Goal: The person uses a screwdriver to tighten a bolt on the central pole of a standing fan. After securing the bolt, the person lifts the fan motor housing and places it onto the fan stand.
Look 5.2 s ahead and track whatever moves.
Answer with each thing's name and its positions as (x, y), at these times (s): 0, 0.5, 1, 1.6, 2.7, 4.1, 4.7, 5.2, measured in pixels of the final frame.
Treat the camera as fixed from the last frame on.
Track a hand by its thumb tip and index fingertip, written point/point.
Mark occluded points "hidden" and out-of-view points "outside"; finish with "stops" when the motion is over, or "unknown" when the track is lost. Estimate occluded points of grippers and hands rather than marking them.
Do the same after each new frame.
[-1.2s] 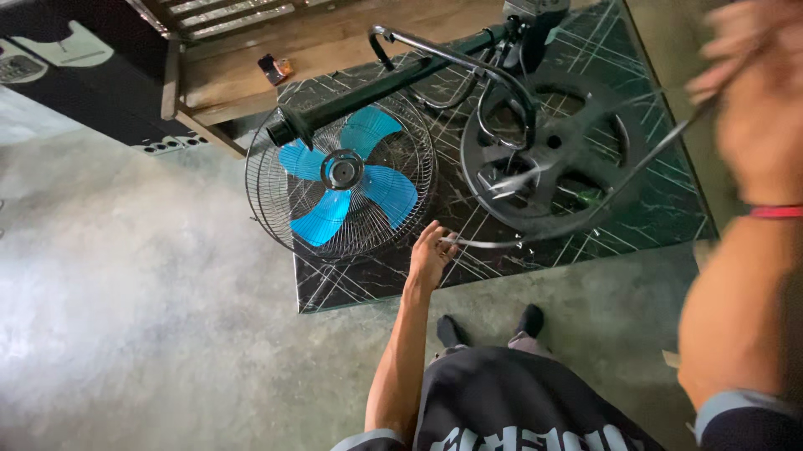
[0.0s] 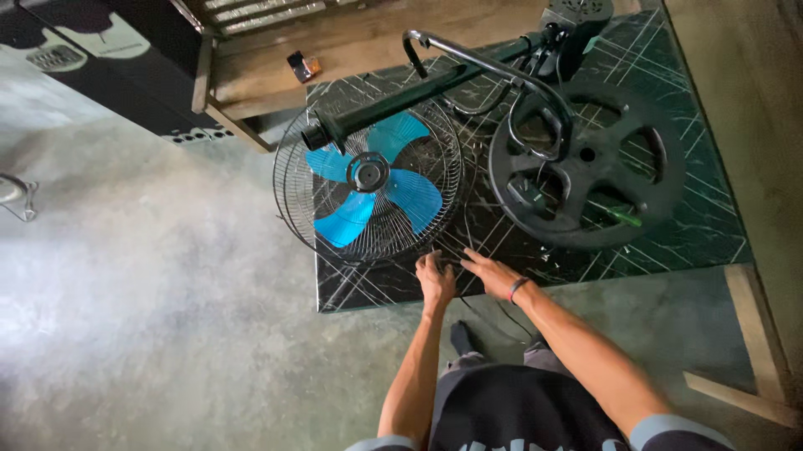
left hand: (447, 267)/(437, 252) (437, 276)/(434, 268) (435, 276)/(434, 271) (477, 333)/(468, 328) (466, 322)/(470, 312) (542, 317)/(541, 307) (513, 227)/(514, 219) (423, 184)/(421, 174)
right hand: (490, 276)/(465, 260) (538, 251)/(524, 246) (560, 261)/(538, 253) (596, 301)/(571, 296) (635, 309)/(608, 299) (703, 301)/(671, 289) (640, 180)/(612, 176) (585, 81)/(564, 85)

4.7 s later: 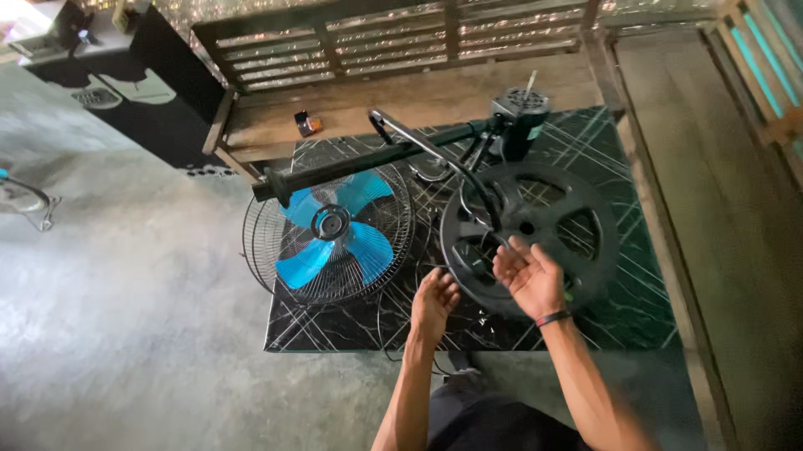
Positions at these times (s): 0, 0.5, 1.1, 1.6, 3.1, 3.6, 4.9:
black fan pole with motor housing and loop handle: (408, 148) (408, 148) (403, 149) (391, 137) (455, 93) (458, 68) outside
black power cord: (381, 338) (381, 338) (381, 338) (381, 338) (381, 338) (471, 275) (544, 163)
left hand: (432, 273)/(439, 266) (355, 225)/(360, 217) (305, 199)/(304, 197) (280, 179)/(282, 182) (372, 233)/(400, 228) (452, 301)/(448, 292) (489, 166)/(490, 169)
right hand: (537, 244)/(514, 238) (505, 154)/(491, 154) (453, 136)/(445, 147) (440, 124)/(435, 129) (484, 25)/(483, 13) (499, 5)/(500, 7) outside

